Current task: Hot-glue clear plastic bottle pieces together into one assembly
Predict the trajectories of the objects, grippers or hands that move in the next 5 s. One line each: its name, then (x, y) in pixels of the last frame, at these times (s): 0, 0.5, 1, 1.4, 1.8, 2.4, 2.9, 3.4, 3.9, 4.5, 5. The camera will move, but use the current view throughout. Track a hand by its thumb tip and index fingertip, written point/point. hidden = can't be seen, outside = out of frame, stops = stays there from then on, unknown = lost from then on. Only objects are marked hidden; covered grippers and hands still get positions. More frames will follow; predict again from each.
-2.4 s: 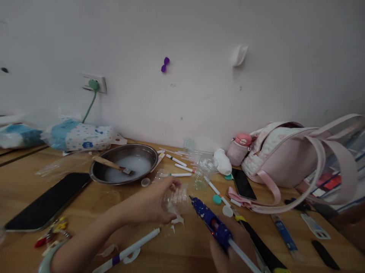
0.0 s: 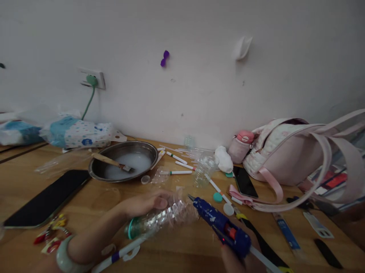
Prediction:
clear plastic bottle with green cap: (164, 218) (162, 223) (165, 219) (167, 219) (169, 216) (171, 215) (171, 212) (175, 202) (175, 192) (176, 189) (178, 190)
left hand: (170, 206)/(184, 214) (165, 209)/(185, 220) (171, 197)/(185, 208) (162, 240)/(189, 218) (169, 224)/(181, 205) (171, 213)/(185, 209) (170, 211)/(183, 204) (173, 226)/(182, 189) (176, 200)/(185, 185) (172, 191)/(184, 187) (172, 192)/(185, 186)

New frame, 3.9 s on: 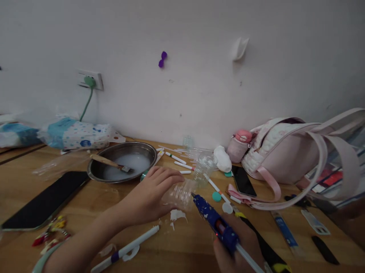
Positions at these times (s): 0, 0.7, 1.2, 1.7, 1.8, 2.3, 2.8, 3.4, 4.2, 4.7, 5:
clear plastic bottle with green cap: (174, 192) (175, 189) (177, 189) (179, 193) (180, 194) (180, 196) (159, 173) (152, 173) (148, 207) (130, 173) (143, 172)
blue hot glue gun: (216, 221) (215, 226) (217, 222) (219, 218) (220, 218) (228, 211) (228, 200) (205, 212) (200, 208) (196, 212) (196, 212)
left hand: (175, 200)/(184, 184) (171, 191)/(183, 187) (171, 192)/(183, 185) (173, 196)/(187, 190) (173, 196)/(187, 190) (175, 199)/(187, 191) (163, 163)/(165, 161) (151, 153)/(164, 166) (160, 192)/(171, 196) (136, 150)/(145, 154) (151, 177)/(152, 160)
right hand: (222, 234)/(216, 236) (222, 240)/(217, 225) unknown

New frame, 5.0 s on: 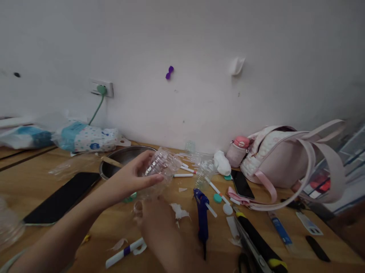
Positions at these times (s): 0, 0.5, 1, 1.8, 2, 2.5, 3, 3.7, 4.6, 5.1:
clear plastic bottle with green cap: (157, 171) (166, 178) (168, 179) (175, 194) (177, 196) (174, 205) (169, 214) (172, 219) (176, 226) (182, 214)
cut-off clear bottle top without cap: (139, 213) (142, 225) (197, 223) (207, 188) (207, 189) (202, 197) (202, 198) (203, 195) stops
left hand: (165, 175)/(163, 161) (172, 194)/(171, 165) (173, 194)/(175, 167) (181, 211)/(186, 178) (182, 214)/(185, 180) (175, 225)/(183, 198) (181, 224)/(183, 206) (187, 212)/(195, 204) (195, 210)/(199, 202) (198, 229)/(192, 205)
right hand: (137, 219)/(139, 209) (138, 237)/(145, 211) (198, 240)/(202, 212) (209, 205)/(216, 189) (208, 198)/(214, 184) (204, 205)/(207, 193) (203, 197)/(206, 194) (211, 190)/(209, 196) (213, 188)/(213, 196) (211, 192)/(213, 199)

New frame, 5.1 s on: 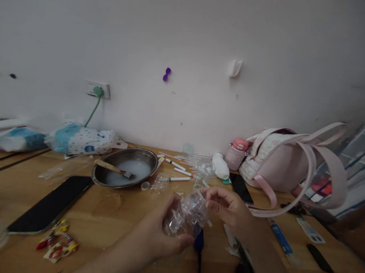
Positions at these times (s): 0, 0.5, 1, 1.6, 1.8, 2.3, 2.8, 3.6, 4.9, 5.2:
clear plastic bottle with green cap: (174, 224) (175, 231) (170, 237) (171, 240) (171, 240) (169, 240) (171, 212) (173, 210) (173, 238) (176, 238)
cut-off clear bottle top without cap: (196, 207) (197, 215) (197, 211) (198, 213) (197, 213) (197, 213) (196, 203) (193, 201) (197, 207) (198, 207)
left hand: (191, 241)/(185, 213) (187, 255)/(188, 225) (188, 238)/(190, 208) (192, 243)/(193, 217) (192, 244)/(193, 218) (187, 243)/(194, 213) (176, 219)/(184, 192) (172, 211)/(183, 193) (187, 231)/(193, 215) (188, 228)/(197, 214)
right hand: (204, 201)/(207, 208) (205, 202)/(209, 216) (203, 198)/(200, 208) (207, 201)/(207, 219) (207, 199)/(207, 217) (205, 196)/(203, 213) (208, 200)/(202, 208) (200, 196)/(198, 216) (204, 196)/(202, 208) (204, 192)/(200, 202)

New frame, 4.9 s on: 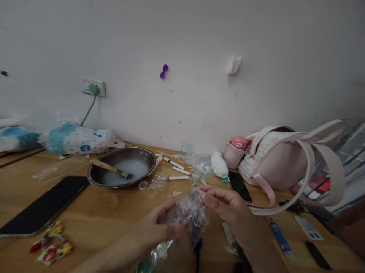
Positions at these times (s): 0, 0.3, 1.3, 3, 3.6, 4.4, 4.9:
clear plastic bottle with green cap: (170, 239) (173, 238) (177, 243) (165, 235) (170, 225) (175, 216) (166, 230)
cut-off clear bottle top without cap: (195, 206) (196, 207) (196, 204) (186, 209) (186, 218) (194, 200) (189, 198)
left hand: (184, 231)/(191, 215) (185, 228)/(195, 213) (182, 224)/(197, 204) (182, 232)/(181, 219) unknown
right hand: (202, 195)/(200, 207) (202, 191)/(198, 201) (202, 186)/(196, 187) (189, 196)/(186, 211) (189, 204)/(191, 222) (198, 186)/(199, 204) (196, 191)/(192, 198)

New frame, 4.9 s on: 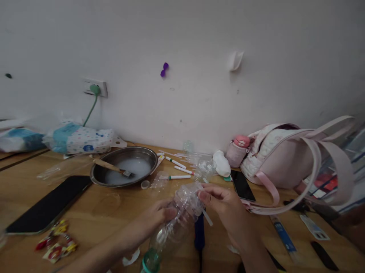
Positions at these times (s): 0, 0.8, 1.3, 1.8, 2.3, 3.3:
clear plastic bottle with green cap: (168, 230) (166, 234) (171, 237) (160, 231) (167, 196) (165, 215)
cut-off clear bottle top without cap: (191, 198) (192, 200) (192, 203) (188, 195) (158, 168) (167, 185)
left hand: (180, 210)/(189, 213) (184, 214)/(192, 222) (183, 220)/(195, 222) (169, 192)/(184, 215) (164, 179)/(175, 183) (156, 216)/(172, 199)
right hand: (197, 191)/(194, 197) (200, 192)/(196, 199) (200, 190)/(196, 199) (211, 177)/(201, 186) (176, 216)/(185, 192) (156, 245)/(158, 227)

